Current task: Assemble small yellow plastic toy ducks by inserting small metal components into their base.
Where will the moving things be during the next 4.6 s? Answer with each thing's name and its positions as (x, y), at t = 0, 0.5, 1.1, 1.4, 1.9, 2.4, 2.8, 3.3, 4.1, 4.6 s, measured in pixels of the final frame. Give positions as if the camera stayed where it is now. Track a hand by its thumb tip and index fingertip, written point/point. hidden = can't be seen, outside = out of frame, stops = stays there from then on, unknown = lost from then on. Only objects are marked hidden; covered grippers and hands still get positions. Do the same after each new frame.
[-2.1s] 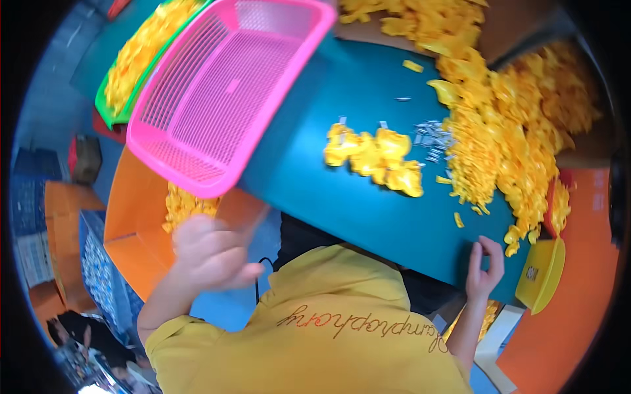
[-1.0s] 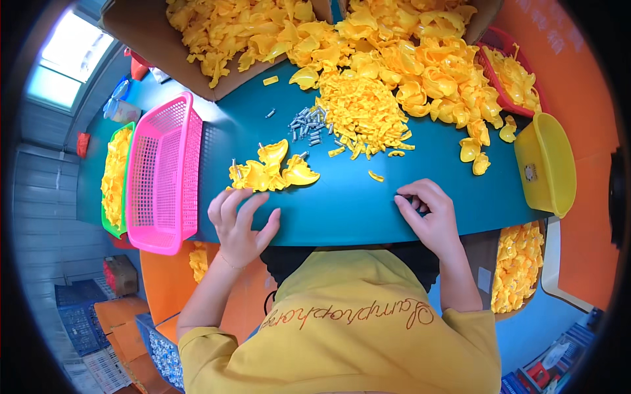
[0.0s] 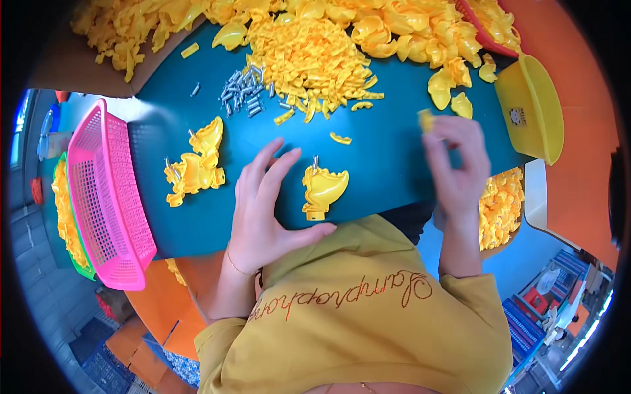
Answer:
small yellow belly piece: (426, 120) (397, 159) (347, 193) (342, 189) (343, 189) (341, 192) (335, 195) (328, 193) stops
left hand: (326, 227)/(293, 150) (341, 227)/(320, 169) (344, 213)/(325, 160) (344, 213)/(326, 161) (345, 212)/(326, 160) (348, 212)/(328, 161) (342, 213)/(325, 163) (345, 217)/(329, 165) (346, 221)/(328, 176) (348, 218)/(328, 172)
right hand: (422, 138)/(429, 132) (390, 177)/(391, 146) (342, 212)/(337, 188) (340, 213)/(333, 193) (342, 211)/(336, 185) (336, 211)/(331, 187) (338, 215)/(326, 195) (336, 206)/(327, 191) outside outside

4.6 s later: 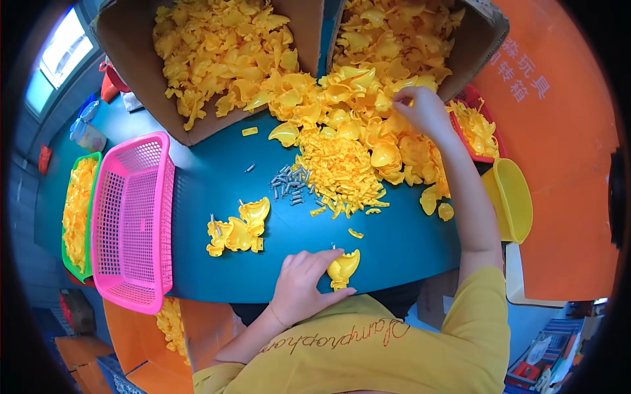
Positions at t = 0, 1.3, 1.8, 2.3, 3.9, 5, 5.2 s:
yellow toy shell half with spring: (344, 268) (342, 264) (342, 264) (339, 271) (333, 278) (155, 243) (124, 250)
yellow toy shell matching half: hidden (389, 246) (387, 246) (351, 270) (339, 277) (159, 244) (125, 250)
left hand: (351, 292)/(343, 255) (348, 288)/(338, 248) (345, 288)/(336, 246) (339, 290)/(341, 246) (345, 303)/(327, 256) (152, 261)/(146, 254) (122, 260)/(110, 247)
right hand: (393, 111)/(399, 106) (404, 249)/(404, 247) (383, 270)/(395, 237) (353, 295)/(348, 262) (342, 299)/(345, 261) (353, 286)/(356, 249) (357, 248)/(360, 230)

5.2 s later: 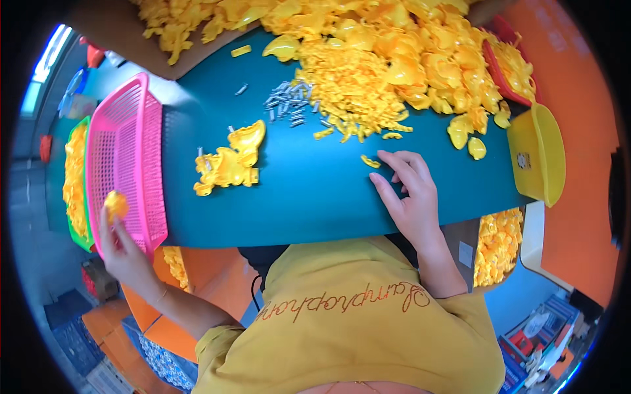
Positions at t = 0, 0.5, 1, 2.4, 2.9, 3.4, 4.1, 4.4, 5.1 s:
yellow toy shell half with spring: (115, 205) (130, 163) stops
yellow toy shell matching half: (117, 205) (130, 163) stops
yellow toy shell half: (232, 167) (235, 164) (316, 208) (361, 199) (365, 197) (365, 197) (362, 207) (358, 202) (358, 201)
small yellow belly piece: (458, 132) (458, 132) (458, 132) (364, 205) (357, 201) (350, 202) (350, 208) (346, 202) (346, 200)
yellow toy shell matching half: hidden hidden hidden hidden hidden hidden (427, 6) (420, 72) (394, 194)
small curved yellow strip: (370, 162) (387, 169) (397, 164) hidden hidden hidden hidden hidden hidden
left hand: (115, 216)/(103, 206) (263, 195)/(249, 181) (321, 242)/(322, 233) (363, 229)/(350, 182) (362, 226)/(352, 183) (360, 228)/(351, 183) (361, 235)/(355, 189) (357, 230)/(349, 184) (358, 229)/(348, 177)
right hand: (374, 181)/(378, 159) (392, 174)/(384, 159) (398, 169)/(407, 166) (370, 218)/(369, 199) (360, 211)/(360, 199) (350, 217)/(358, 207) (423, 11)/outside (433, 69)/(424, 52) (390, 223)/(401, 180)

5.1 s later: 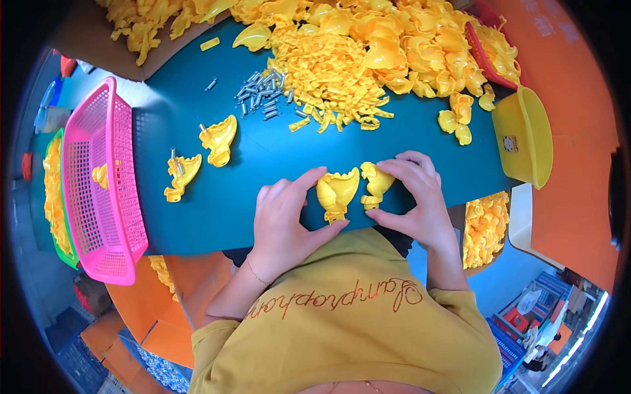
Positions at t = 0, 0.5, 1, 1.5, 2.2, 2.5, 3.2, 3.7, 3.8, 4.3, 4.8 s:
yellow toy shell half: (338, 193) (334, 197) (336, 196) (336, 197) (335, 196) (336, 196) (352, 212) (329, 209) (338, 210) (340, 209) (339, 201)
yellow toy shell matching half: (376, 183) (347, 196) (350, 195) (349, 196) (348, 195) (347, 194) (353, 201) (330, 202) (340, 205) (342, 205) (348, 198)
left hand: (340, 222)/(326, 169) (333, 223)/(328, 170) (332, 223)/(329, 170) (336, 222)/(330, 169) (336, 222)/(328, 168) (340, 220)/(331, 167) (348, 243)/(338, 180) (333, 230)/(326, 190) (336, 226)/(328, 193) (332, 221)/(329, 198) (342, 226)/(338, 171)
right hand: (374, 213)/(382, 168) (345, 231)/(343, 188) (350, 226)/(345, 182) (356, 225)/(347, 185) (357, 223)/(342, 183) (359, 221)/(339, 178) (354, 238)/(358, 180) (339, 234)/(339, 187) (334, 229)/(331, 198) (337, 219)/(336, 201) (343, 221)/(346, 170)

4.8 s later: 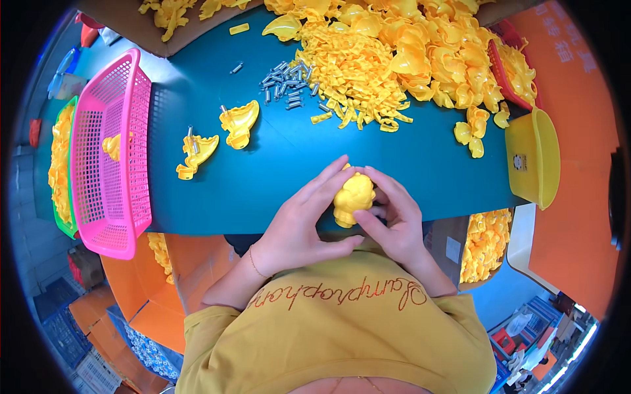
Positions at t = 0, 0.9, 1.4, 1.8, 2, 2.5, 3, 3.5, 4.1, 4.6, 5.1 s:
yellow toy shell half: (352, 199) (340, 219) (327, 212) (343, 215) (343, 215) (343, 223) (345, 223) (342, 217) (334, 199) (341, 197) (343, 199)
yellow toy shell matching half: (361, 196) (353, 218) (340, 209) (356, 214) (356, 214) (356, 223) (359, 223) (355, 216) (400, 178) (386, 186) (386, 186)
small metal spring: (195, 146) (195, 146) (195, 146) (195, 146) (195, 146) (195, 146) (195, 146) (195, 146) (195, 146) (195, 146) (246, 142)
left hand: (352, 224)/(355, 169) (342, 242)/(351, 197) (339, 241)/(333, 184) (346, 242)/(345, 186) (345, 241)/(342, 188) (340, 244)/(356, 199) (342, 244)/(355, 200) (342, 243)/(346, 189) (338, 234)/(331, 175) (340, 227)/(328, 178) (340, 228)/(334, 178)
right hand: (353, 218)/(361, 169) (356, 242)/(345, 186) (371, 240)/(361, 194) (360, 240)/(345, 182) (361, 240)/(346, 185) (361, 246)/(348, 193) (362, 245)/(351, 199) (361, 244)/(344, 189) (395, 201)/(396, 150) (284, 156)/(269, 147) (211, 148)/(208, 144)

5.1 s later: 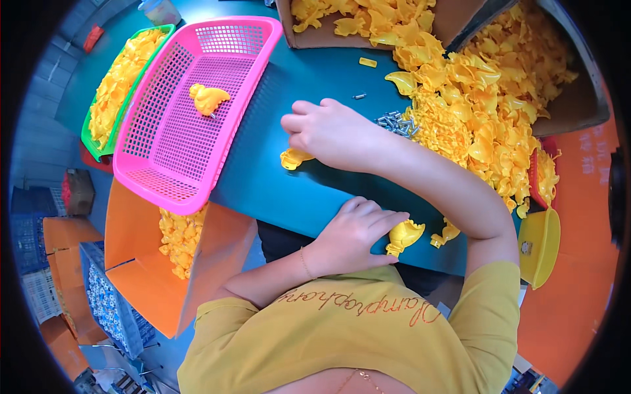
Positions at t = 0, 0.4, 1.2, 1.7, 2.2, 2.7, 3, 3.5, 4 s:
yellow toy shell matching half: (446, 233) (446, 233) (446, 233) (446, 233) (450, 229) (415, 237) (413, 237) stops
small metal spring: (362, 162) (414, 183) (401, 213) (396, 211) (396, 207) (405, 206) stops
right hand: (310, 149)/(308, 144) (413, 189)/(409, 185) (404, 218)/(400, 216) (398, 214)/(394, 207) (437, 250)/(456, 221) (398, 264)/(415, 231) (399, 265)/(412, 232) (402, 263)/(411, 227) (405, 262)/(411, 224)

